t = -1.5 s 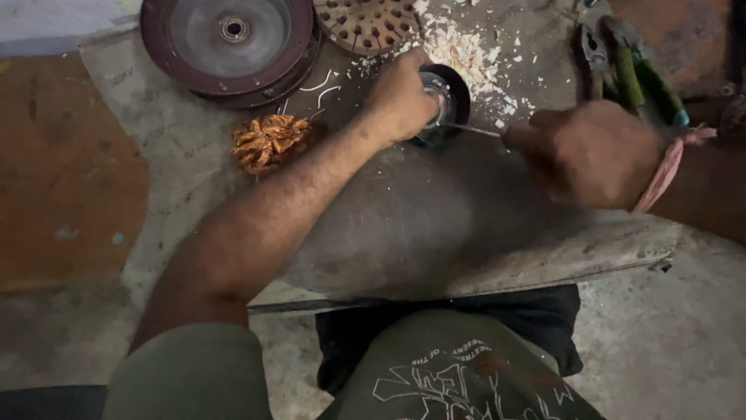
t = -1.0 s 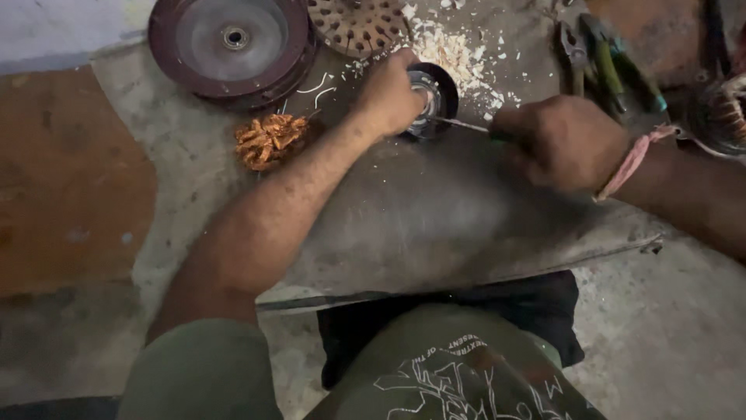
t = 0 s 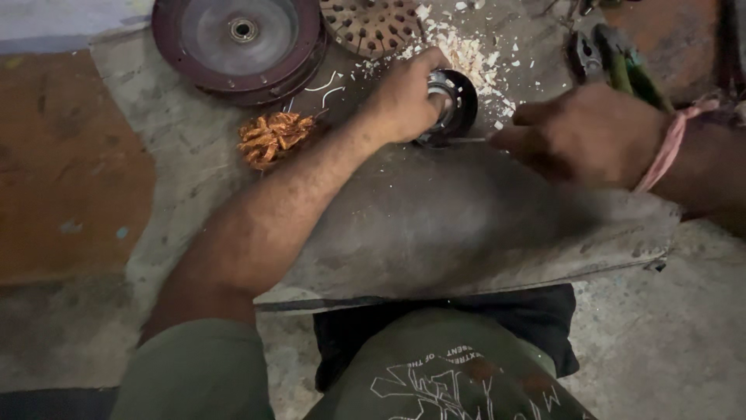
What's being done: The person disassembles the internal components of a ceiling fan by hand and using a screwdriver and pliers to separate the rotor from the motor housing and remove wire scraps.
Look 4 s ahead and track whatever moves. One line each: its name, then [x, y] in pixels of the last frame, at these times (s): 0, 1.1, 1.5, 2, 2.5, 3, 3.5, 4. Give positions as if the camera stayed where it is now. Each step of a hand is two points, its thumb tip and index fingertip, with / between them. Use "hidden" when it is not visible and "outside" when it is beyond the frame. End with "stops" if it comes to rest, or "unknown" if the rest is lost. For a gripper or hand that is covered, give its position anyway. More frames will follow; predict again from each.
green-handled screwdriver: [494, 141] [503, 145] [502, 150] [506, 149] [505, 141] [486, 155] [490, 165] [486, 166]
left hand: [446, 100]/[441, 69] [439, 97]/[429, 57] [438, 96]/[429, 58] [437, 96]/[432, 67] stops
right hand: [524, 161]/[487, 140] [534, 164]/[496, 143] [522, 169]/[503, 160] [516, 165]/[510, 151] [530, 166]/[498, 140] [507, 197]/[494, 162] [501, 185]/[494, 168] [498, 192]/[489, 166]

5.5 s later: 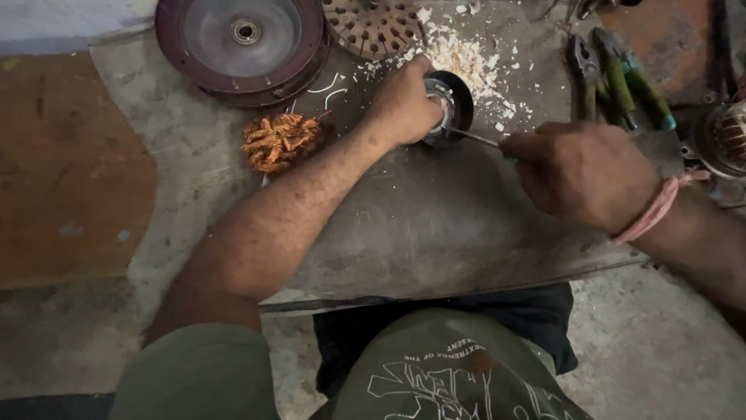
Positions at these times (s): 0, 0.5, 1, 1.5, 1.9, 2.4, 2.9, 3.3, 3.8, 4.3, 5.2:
black round motor housing with bearing: [443, 108] [441, 107] [440, 107] [435, 106] [439, 106] [441, 85] [440, 100] [425, 116] [438, 112] [466, 83] [484, 81]
green-handled screwdriver: [505, 148] [500, 150] [506, 150] [513, 145] [519, 159] [570, 126] stops
green cutting pliers with teal tape: [628, 77] [628, 77] [628, 77] [628, 77] [628, 77] [628, 77] [632, 82] [647, 112] [555, 151] [523, 125] [526, 110]
left hand: [437, 98]/[428, 66] [434, 100]/[423, 61] [433, 99]/[426, 71] [430, 94]/[422, 65] [433, 96]/[428, 61] [433, 84]/[433, 53] [435, 97]/[438, 57] [429, 101]/[420, 71] [436, 120]/[438, 80] [465, 118]/[467, 43] [478, 128]/[475, 33]
right hand: [523, 172]/[504, 148] [525, 168]/[502, 148] [521, 160]/[508, 146] [521, 148]/[511, 141] [527, 158]/[514, 142] [603, 96]/[633, 77] [614, 117]/[667, 78] [637, 125]/[659, 131] [549, 195]/[553, 184] [524, 163]/[533, 141] [531, 159]/[544, 141]

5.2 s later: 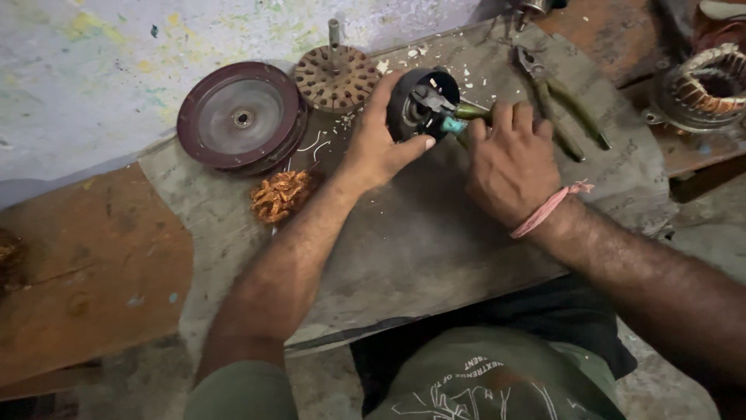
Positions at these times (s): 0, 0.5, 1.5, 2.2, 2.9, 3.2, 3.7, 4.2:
black round motor housing with bearing: [422, 105] [420, 109] [417, 116] [413, 121] [401, 121] [402, 106] stops
green cutting pliers with teal tape: [459, 118] [462, 121] [472, 162] [464, 107] [453, 101] [454, 140] stops
left hand: [429, 142]/[403, 72] [411, 135]/[415, 70] [436, 183]/[412, 80] [385, 108]/[433, 115] [369, 99]/[417, 104] [415, 151]/[392, 64] [407, 153]/[396, 69] [397, 154]/[396, 63]
right hand: [480, 157]/[485, 139] [477, 160]/[483, 139] [478, 203]/[467, 192] [501, 127]/[490, 109] [487, 108]/[482, 95] [472, 167]/[461, 150] [477, 178]/[464, 163] [466, 177]/[469, 170]

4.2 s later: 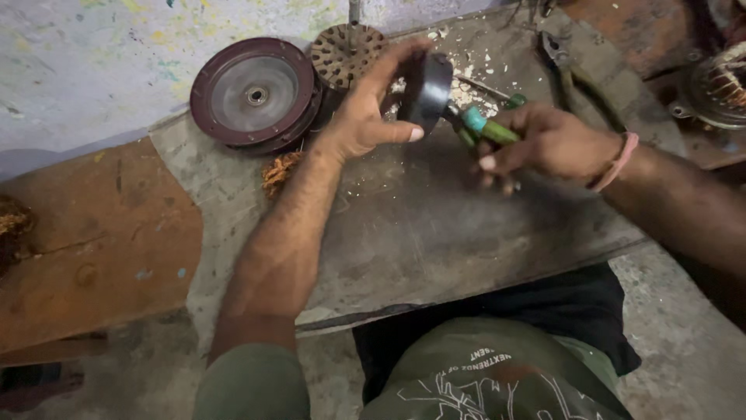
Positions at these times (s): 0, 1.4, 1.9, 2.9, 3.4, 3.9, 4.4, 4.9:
black round motor housing with bearing: [425, 92] [403, 80] [425, 110] [432, 107] [435, 109] [400, 91] [411, 97] [414, 101]
green cutting pliers with teal tape: [480, 127] [523, 109] [489, 71] [473, 90] [477, 84] [457, 95] [450, 103] [451, 104]
left hand: [418, 136]/[421, 42] [353, 43]/[408, 56] [386, 59]/[434, 103] [396, 72]/[401, 103] [406, 69]/[447, 80] [371, 50]/[413, 76] [384, 59]/[411, 75] [390, 63]/[410, 73]
right hand: [486, 165]/[488, 158] [535, 144]/[545, 120] [464, 104]/[475, 87] [455, 119]/[468, 113] [455, 113]/[470, 95] [465, 128]/[458, 93] [466, 145]/[458, 109] [465, 138]/[460, 113]

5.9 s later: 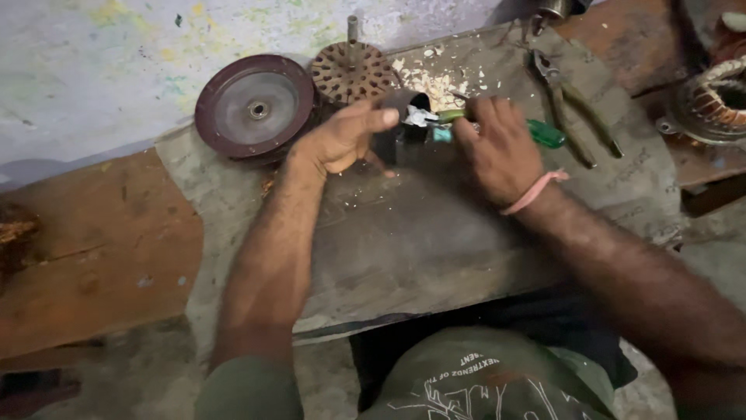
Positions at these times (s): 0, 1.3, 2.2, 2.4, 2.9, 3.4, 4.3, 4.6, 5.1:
black round motor housing with bearing: [401, 126] [414, 137] [381, 106] [379, 108] [396, 125] [405, 136] [410, 136] stops
green-handled screwdriver: [534, 129] [534, 129] [534, 129] [534, 129] [534, 129] [474, 102] [416, 144] [432, 149] [443, 147]
green cutting pliers with teal tape: [446, 124] [475, 112] [560, 40] [549, 63] [550, 68] [543, 77] stops
left hand: [391, 117]/[411, 99] [408, 126]/[436, 107] [334, 74]/[395, 76] [334, 71]/[392, 76] [389, 118]/[402, 101] [392, 124]/[386, 106] [397, 121]/[405, 98] [400, 124]/[408, 99] [402, 127]/[409, 98]
right hand: [464, 142]/[458, 127] [496, 125]/[494, 110] [558, 77]/[562, 53] [547, 92]/[582, 80] [542, 97]/[560, 77] [510, 108]/[502, 90] [489, 155]/[467, 142] [498, 168]/[471, 146] [505, 167]/[471, 138]

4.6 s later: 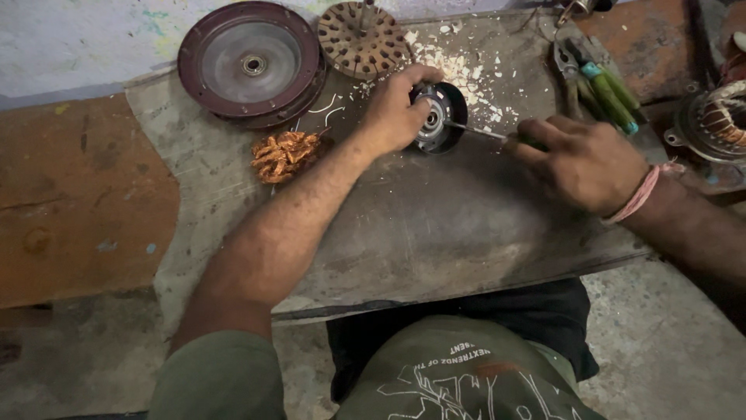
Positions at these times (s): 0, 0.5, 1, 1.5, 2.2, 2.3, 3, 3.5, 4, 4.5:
green-handled screwdriver: [515, 140] [513, 140] [513, 129] [513, 126] [531, 130] [521, 138] [526, 132] [528, 133] [522, 119] [520, 112]
left hand: [428, 102]/[442, 75] [430, 106]/[443, 75] [427, 91]/[438, 82] [424, 92]/[438, 86] [435, 100]/[449, 91] stops
right hand: [534, 166]/[511, 139] [537, 165]/[507, 130] [520, 141]/[505, 126] [523, 135]/[515, 127] [541, 145]/[526, 127] [540, 152]/[522, 136] [540, 147]/[528, 133] [530, 138]/[525, 132] [535, 127]/[515, 112] [536, 122]/[519, 104]

